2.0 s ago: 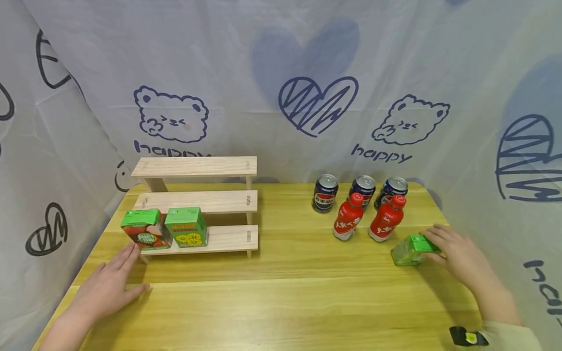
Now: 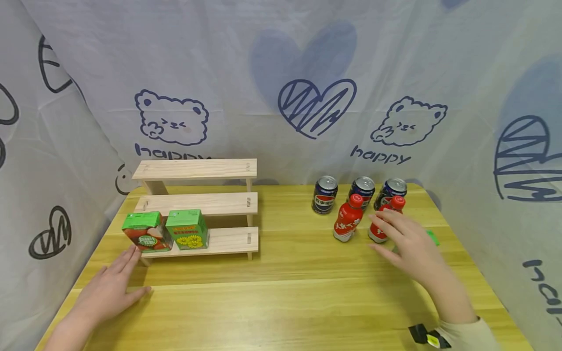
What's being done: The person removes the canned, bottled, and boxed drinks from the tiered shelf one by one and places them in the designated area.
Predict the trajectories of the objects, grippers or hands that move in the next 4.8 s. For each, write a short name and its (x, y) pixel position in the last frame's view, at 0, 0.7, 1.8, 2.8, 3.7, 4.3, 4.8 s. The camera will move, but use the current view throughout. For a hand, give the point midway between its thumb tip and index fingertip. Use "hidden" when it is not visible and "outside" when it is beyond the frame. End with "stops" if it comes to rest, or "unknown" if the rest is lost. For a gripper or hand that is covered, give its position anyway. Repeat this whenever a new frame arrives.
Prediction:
green and yellow lemon drink carton: (187, 229) (187, 229) (187, 229) (187, 229) (188, 230) (188, 230) (201, 231)
right hand: (362, 228) (306, 227) (227, 229) (189, 220) (184, 218) (184, 221) (197, 221)

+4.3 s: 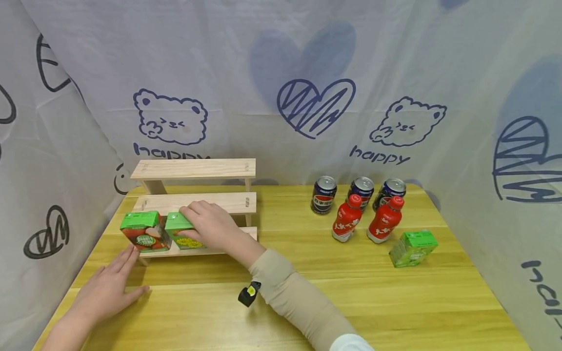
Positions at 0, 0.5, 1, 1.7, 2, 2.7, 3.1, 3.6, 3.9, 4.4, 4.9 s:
green and yellow lemon drink carton: (187, 230) (200, 230) (217, 231) (255, 232) (270, 233) (303, 243) (321, 246) (343, 250) (356, 251) (371, 251) (376, 252)
right hand: (183, 220) (195, 221) (212, 222) (248, 223) (262, 225) (294, 234) (309, 238) (331, 241) (345, 242) (362, 243) (367, 244)

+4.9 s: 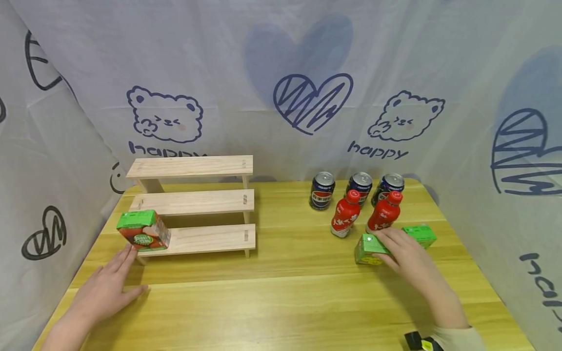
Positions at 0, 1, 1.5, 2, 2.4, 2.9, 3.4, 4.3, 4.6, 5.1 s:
right hand: (366, 240) (369, 235) (368, 233) (366, 232) (361, 234) (345, 232) (313, 223) (239, 227) (217, 226) (188, 225)

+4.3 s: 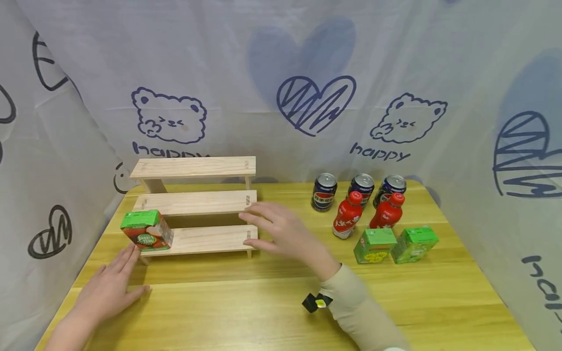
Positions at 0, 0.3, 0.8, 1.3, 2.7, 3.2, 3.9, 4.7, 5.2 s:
red juice carton with green top: (147, 230) (147, 230) (147, 230) (147, 230) (146, 231) (146, 230) (152, 230) (175, 229) (194, 231)
right hand: (242, 227) (220, 226) (191, 225) (174, 219) (145, 217) (142, 219) (149, 219) (172, 220) (190, 223)

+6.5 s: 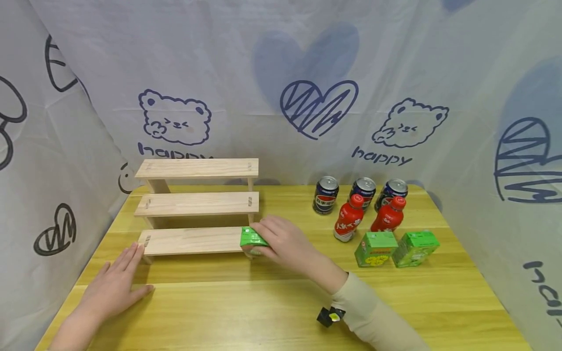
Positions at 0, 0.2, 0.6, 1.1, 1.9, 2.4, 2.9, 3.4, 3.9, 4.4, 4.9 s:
red juice carton with green top: (259, 241) (266, 243) (283, 247) (302, 250) (328, 252) (335, 251) stops
right hand: (250, 234) (257, 236) (273, 240) (290, 243) (316, 245) (322, 245) (325, 243) (327, 241) stops

